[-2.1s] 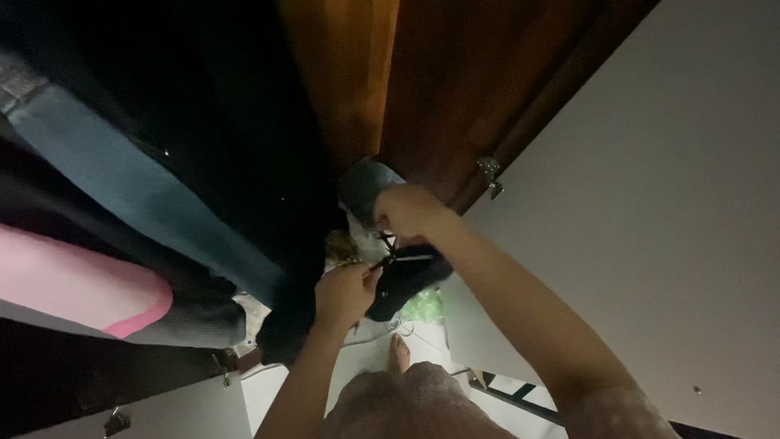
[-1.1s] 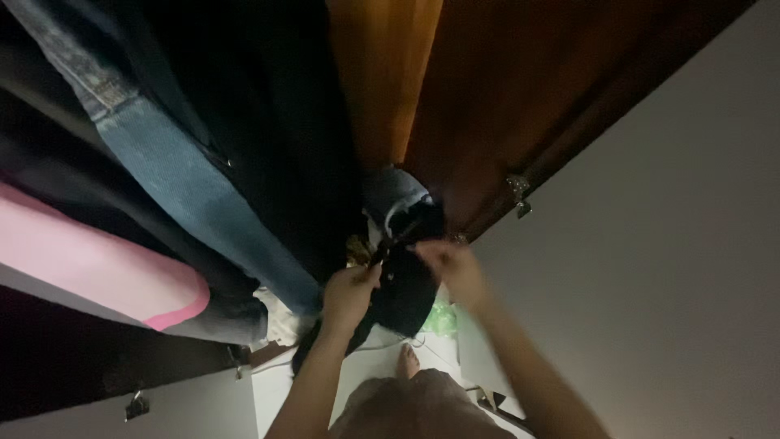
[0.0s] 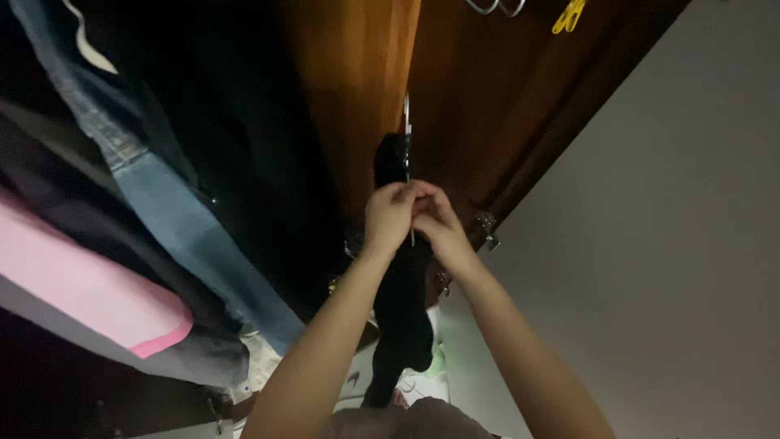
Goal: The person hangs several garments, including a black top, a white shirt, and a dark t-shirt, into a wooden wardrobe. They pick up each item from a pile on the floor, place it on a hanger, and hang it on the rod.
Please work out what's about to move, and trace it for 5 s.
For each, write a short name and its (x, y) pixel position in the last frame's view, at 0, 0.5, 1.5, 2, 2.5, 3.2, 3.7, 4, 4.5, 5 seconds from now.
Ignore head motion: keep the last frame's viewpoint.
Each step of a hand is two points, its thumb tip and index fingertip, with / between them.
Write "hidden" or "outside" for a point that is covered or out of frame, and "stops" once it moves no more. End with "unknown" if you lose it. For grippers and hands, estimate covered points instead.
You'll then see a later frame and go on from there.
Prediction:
black top: (402, 293) (388, 248) (308, 139) (304, 98) (290, 65) (285, 102) (282, 58) (296, 61) (287, 71) (287, 71)
wire hanger: (408, 171) (394, 110) outside outside outside outside outside outside outside outside
left hand: (413, 186)/(421, 194) (398, 134)/(404, 144) outside outside outside outside outside outside outside (374, 78)/(367, 12)
right hand: (411, 220)/(412, 185) (394, 180)/(393, 132) outside outside outside outside outside outside outside (389, 60)/(392, 61)

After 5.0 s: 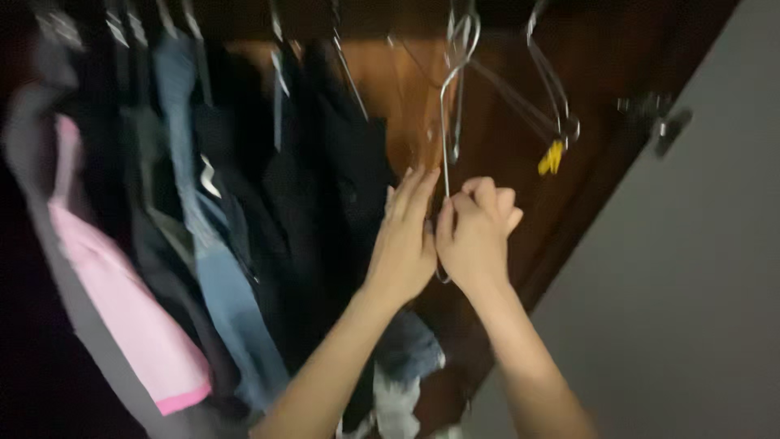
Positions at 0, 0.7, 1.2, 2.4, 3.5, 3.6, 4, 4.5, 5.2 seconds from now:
wire hanger: (445, 152) outside outside outside outside outside (398, 422) hidden hidden
white shirt: hidden hidden hidden (331, 327) (331, 327) (331, 327) (331, 327) (331, 327) (305, 318)
yellow patterned and grey clothes: hidden (373, 395) (373, 395) (373, 395) (373, 395) (373, 395) (358, 391) (367, 407) (408, 380)
left hand: (431, 220)/(430, 171) outside outside outside outside outside (285, 351)/(298, 345) (313, 356)/(336, 347) (318, 330)/(315, 335)
right hand: (446, 207)/(447, 207) outside outside outside outside outside (358, 426)/(359, 418) (312, 411)/(311, 392) (450, 364)/(455, 345)

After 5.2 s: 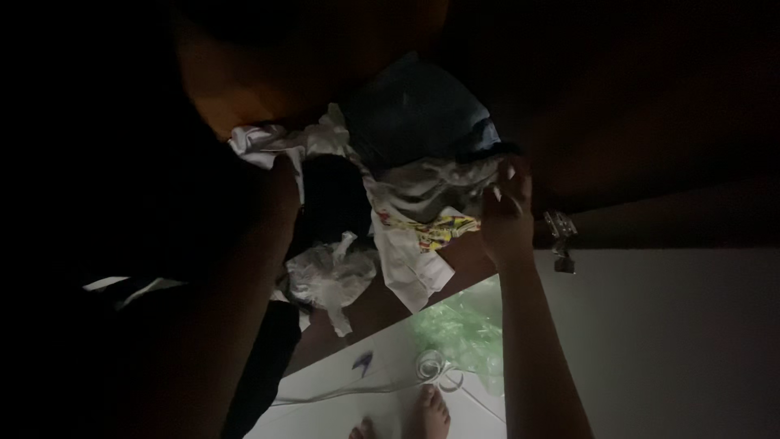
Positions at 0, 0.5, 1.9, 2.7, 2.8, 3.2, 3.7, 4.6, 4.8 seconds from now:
wire hanger: hidden (331, 269) (485, 336) outside outside outside outside outside outside
white shirt: (268, 149) (260, 145) (336, 231) (429, 400) (450, 410) (496, 332) outside (514, 433) (501, 431)
left hand: (288, 155)/(286, 168) (289, 181)/(280, 158) (398, 223)/(383, 225) (434, 371)/(429, 356) (461, 396)/(449, 377) (494, 332)/(490, 299) outside outside/(577, 410) (465, 433)/(461, 385)
right hand: (493, 189)/(500, 162) (327, 233)/(315, 198) (396, 302)/(421, 219) outside outside outside outside outside outside

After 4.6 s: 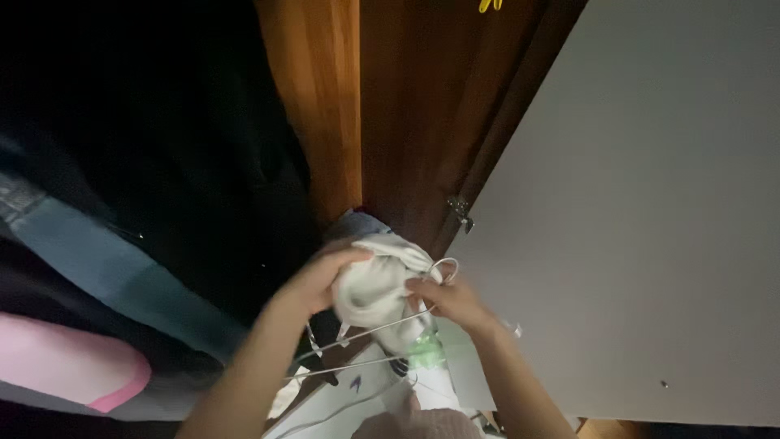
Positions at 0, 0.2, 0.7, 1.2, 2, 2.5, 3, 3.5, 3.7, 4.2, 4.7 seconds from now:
wire hanger: (408, 327) (420, 323) (465, 270) (500, 197) (444, 245) (435, 248) (439, 263) (438, 276) (430, 275) (432, 272) (443, 270)
white shirt: (380, 287) (383, 296) (375, 332) (365, 301) (386, 278) (377, 283) (382, 303) (393, 314) (382, 314) (370, 296) (384, 305)
left hand: (372, 252)/(385, 247) (339, 282)/(339, 262) (349, 258)/(357, 263) (375, 250)/(385, 261) (357, 233)/(363, 239) (357, 231)/(352, 239) (328, 243)/(338, 259) (330, 267)/(335, 271) (321, 265)/(328, 270) (333, 233)/(338, 247) (322, 259)/(321, 256)
right hand: (409, 283)/(409, 288) (436, 272)/(434, 281) (491, 229)/(476, 231) (512, 194)/(498, 223) (466, 231)/(471, 222) (456, 221)/(455, 219) (484, 234)/(480, 238) (484, 233)/(479, 264) (472, 232)/(470, 253) (476, 250)/(475, 250) (478, 243)/(481, 257)

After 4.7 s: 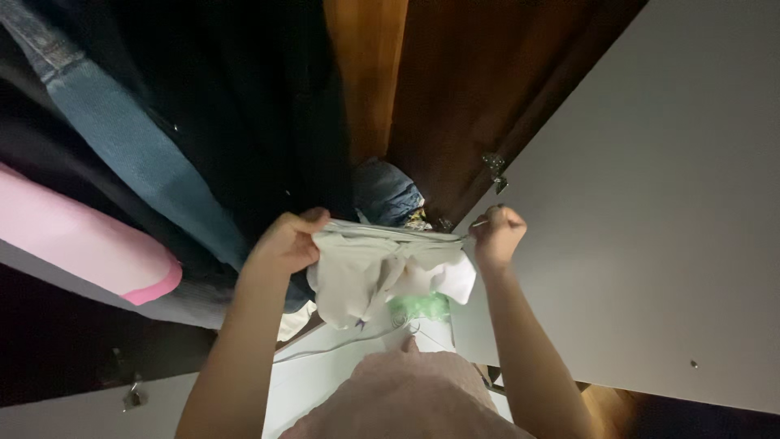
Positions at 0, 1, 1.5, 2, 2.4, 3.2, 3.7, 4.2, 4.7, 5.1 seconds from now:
wire hanger: (451, 238) (450, 243) (449, 248) (439, 240) (429, 241) (422, 244) (438, 267) (444, 272) (410, 289) (410, 275)
white shirt: (384, 268) (396, 278) (395, 286) (415, 278) (409, 282) (420, 297) (389, 277) (394, 287) (384, 309) (385, 307)
left hand: (323, 217)/(322, 213) (338, 264)/(339, 268) (333, 260)/(333, 265) (312, 257)/(312, 259) (315, 259)/(310, 260) (321, 254)/(315, 257) (335, 257)/(340, 263) (330, 273)/(335, 273) (335, 290)/(328, 291) (339, 292)/(331, 284)
right hand: (491, 213)/(492, 228) (484, 208)/(488, 225) (480, 210)/(483, 228) (430, 208)/(452, 224) (427, 222)/(437, 230) (409, 223)/(420, 237) (441, 255)/(464, 277) (437, 261)/(463, 282) (399, 280)/(418, 295) (394, 269)/(410, 274)

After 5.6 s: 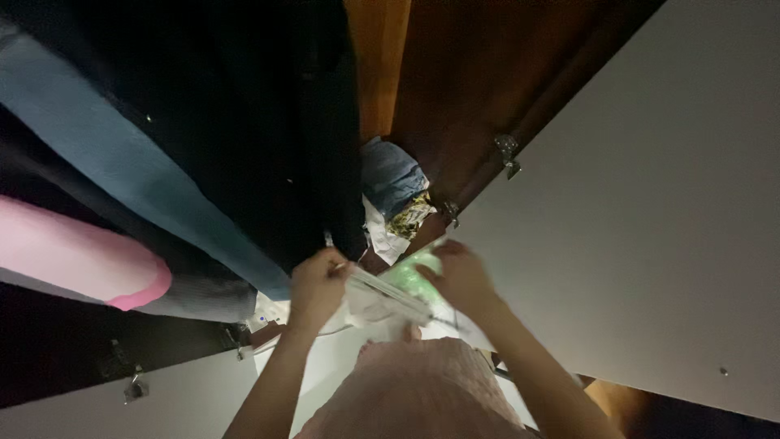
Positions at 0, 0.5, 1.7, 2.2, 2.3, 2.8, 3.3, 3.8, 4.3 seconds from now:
wire hanger: (396, 290) hidden hidden hidden hidden hidden hidden hidden (421, 287)
white shirt: (384, 305) (386, 323) (396, 339) (412, 310) (414, 306) (419, 288) (415, 291) (413, 303) (403, 300)
left hand: (352, 265)/(344, 266) (382, 268)/(382, 248) (399, 275)/(389, 267) (409, 295)/(401, 282) (415, 289)/(404, 266) (436, 251)/(422, 230) (445, 251)/(423, 220) (439, 249)/(433, 212) (347, 192)/(355, 209)
right hand: (414, 274)/(430, 271) (375, 275)/(368, 272) (384, 295)/(386, 288) (417, 271)/(405, 258) (419, 269)/(404, 258) (430, 244)/(413, 228) (444, 235)/(428, 217) (441, 232)/(425, 219) (460, 305)/(445, 287)

